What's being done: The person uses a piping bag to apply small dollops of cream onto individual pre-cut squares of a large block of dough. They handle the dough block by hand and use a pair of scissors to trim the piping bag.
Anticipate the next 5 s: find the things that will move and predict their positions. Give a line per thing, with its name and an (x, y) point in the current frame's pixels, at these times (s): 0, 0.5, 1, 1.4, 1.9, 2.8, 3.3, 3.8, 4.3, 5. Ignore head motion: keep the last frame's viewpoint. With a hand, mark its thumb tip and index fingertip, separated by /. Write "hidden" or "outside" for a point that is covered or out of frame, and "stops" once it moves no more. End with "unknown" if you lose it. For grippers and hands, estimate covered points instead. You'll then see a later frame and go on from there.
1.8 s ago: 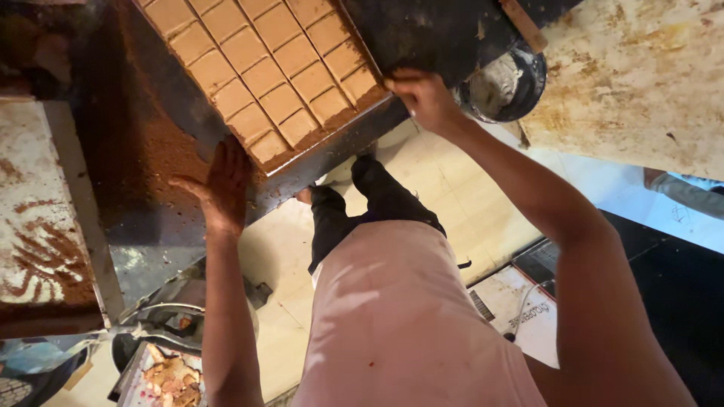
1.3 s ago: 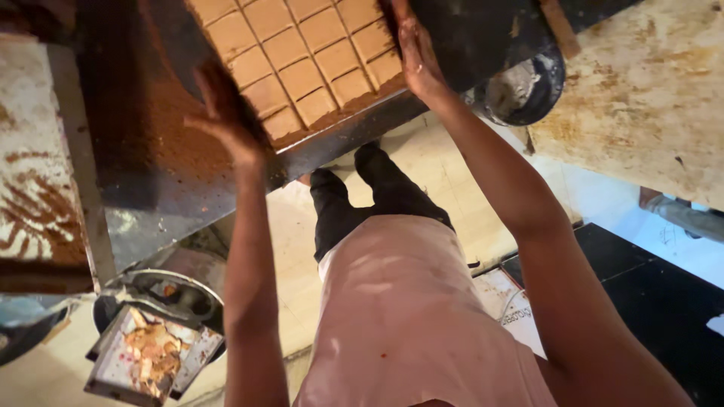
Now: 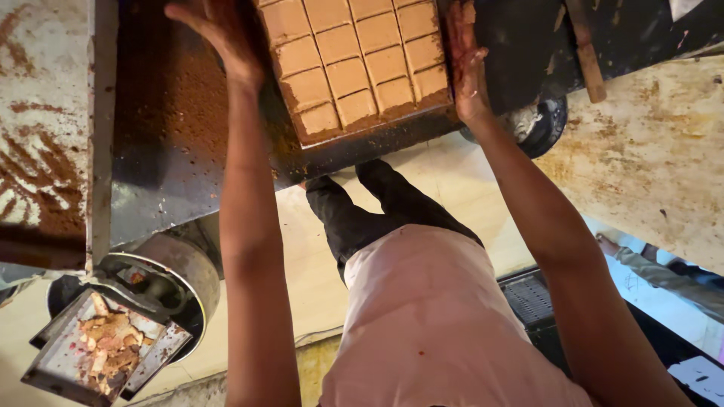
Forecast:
right hand: (485, 57)/(458, 11) (480, 63)/(465, 23) (489, 62)/(469, 13) (473, 75)/(465, 10) (504, 111)/(496, 75) (495, 113)/(525, 91) (412, 124)/(443, 109) (469, 144)/(485, 120) (507, 66)/(527, 49) (190, 136)/(179, 112)

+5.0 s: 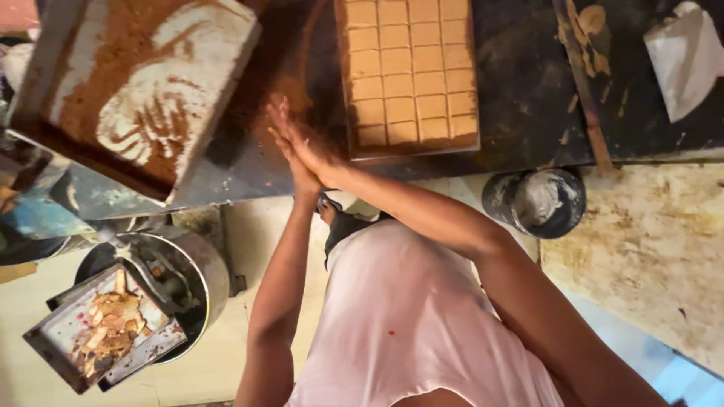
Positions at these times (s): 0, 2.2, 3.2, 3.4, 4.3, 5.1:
white piping bag: (682, 62) hidden outside outside outside outside
left hand: (295, 132)/(288, 106) (615, 170)/(613, 146) (670, 71)/(703, 87) (677, 69)/(703, 87) (644, 128)/(628, 106) (619, 183)/(617, 150)

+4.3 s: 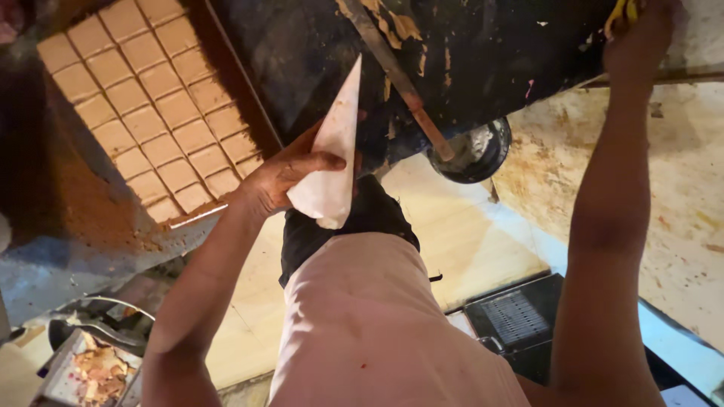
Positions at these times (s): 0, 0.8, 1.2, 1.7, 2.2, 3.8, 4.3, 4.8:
scored brown dough block on a board: (156, 107) (156, 107) (156, 107) (156, 107) (156, 107) hidden hidden (173, 140)
white piping bag: (333, 158) (310, 232) (313, 262) (309, 271) (299, 274) (70, 295) (51, 307) (69, 233)
yellow-handled scissors: (621, 16) (532, 187) (404, 223) (387, 223) (383, 224) hidden hidden (308, 111)
left hand: (341, 169)/(352, 117) (316, 254)/(342, 185) (311, 291)/(356, 238) (311, 305)/(352, 265) (306, 300)/(343, 271) (29, 298)/(49, 257) (15, 313)/(23, 265) (22, 225)/(60, 194)
right hand: (618, 32)/outside (525, 222)/(537, 171) (425, 282)/(409, 208) (412, 270)/(388, 210) (408, 261)/(387, 213) unknown

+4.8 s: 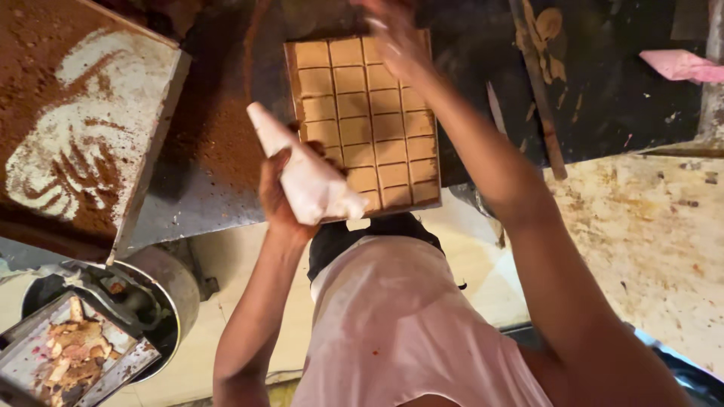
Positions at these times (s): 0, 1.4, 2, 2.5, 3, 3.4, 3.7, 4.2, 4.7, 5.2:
white piping bag: (303, 175) (373, 52) (364, 50) (361, 49) (364, 48) (357, 46) (361, 44) (406, 62) (402, 56) (401, 54)
left hand: (280, 154)/(305, 137) (338, 50)/(376, 46) (336, 54)/(377, 46) (335, 52)/(374, 43) (340, 53)/(372, 44) (334, 52)/(371, 40) (335, 50)/(367, 37) (373, 56)/(411, 51) (376, 54)/(404, 47) (376, 54)/(405, 48)
right hand: (375, 29)/(354, 7) (377, 48)/(394, 28) (357, 28)/(381, 34) (359, 22)/(380, 27) (365, 20)/(383, 26) (358, 16)/(376, 21) (364, 14)/(379, 16) (430, 31)/(446, 28) (422, 19)/(440, 14) (414, 14)/(432, 24)

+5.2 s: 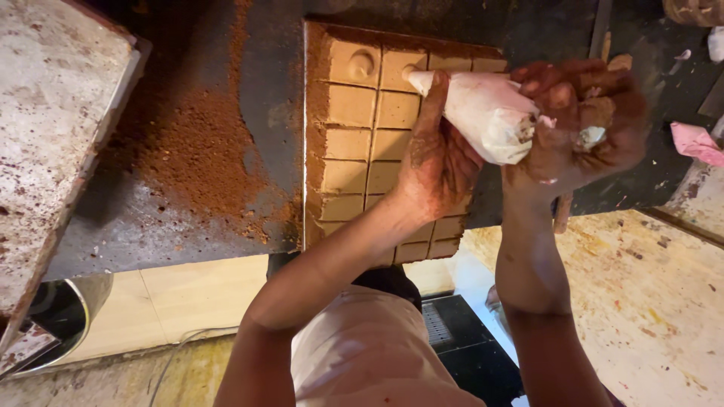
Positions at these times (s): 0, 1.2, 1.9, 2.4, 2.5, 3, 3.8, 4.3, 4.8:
white piping bag: (489, 111) (523, 117) (549, 142) (556, 122) (556, 124) (561, 143) (417, 147) (415, 144) (456, 154)
left hand: (437, 76)/(480, 79) (474, 77)/(511, 86) (498, 102)/(536, 107) (512, 83)/(556, 92) (511, 85)/(556, 93) (513, 101)/(560, 111) (368, 110)/(429, 108) (367, 111)/(423, 108) (411, 118)/(461, 119)
right hand: (565, 94)/(576, 108) (608, 107)/(616, 116) (631, 142)/(649, 146) (636, 126)/(652, 130) (642, 122)/(650, 128) (642, 140)/(675, 135) (469, 146)/(499, 131) (461, 130)/(489, 114) (524, 148)/(550, 131)

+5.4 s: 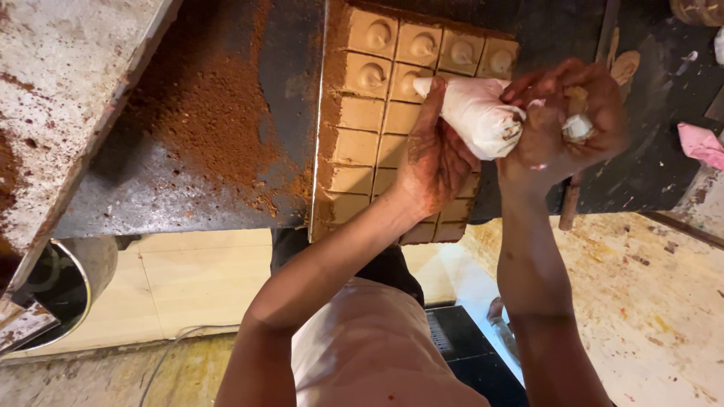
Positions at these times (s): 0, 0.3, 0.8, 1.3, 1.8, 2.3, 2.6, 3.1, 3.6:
white piping bag: (480, 113) (513, 135) (521, 122) (550, 146) (556, 135) (561, 153) (533, 208) (435, 166) (424, 162)
left hand: (437, 81)/(489, 91) (469, 95)/(518, 103) (478, 88)/(522, 92) (506, 107)/(547, 115) (511, 100)/(547, 109) (514, 118)/(553, 128) (465, 163)/(506, 166) (393, 132)/(438, 138) (386, 131)/(432, 138)
right hand: (546, 93)/(562, 94) (586, 122)/(608, 125) (596, 110)/(608, 118) (628, 140)/(651, 142) (641, 128)/(643, 137) (645, 148)/(652, 149) (593, 233)/(621, 202) (492, 165)/(509, 165) (478, 159)/(505, 158)

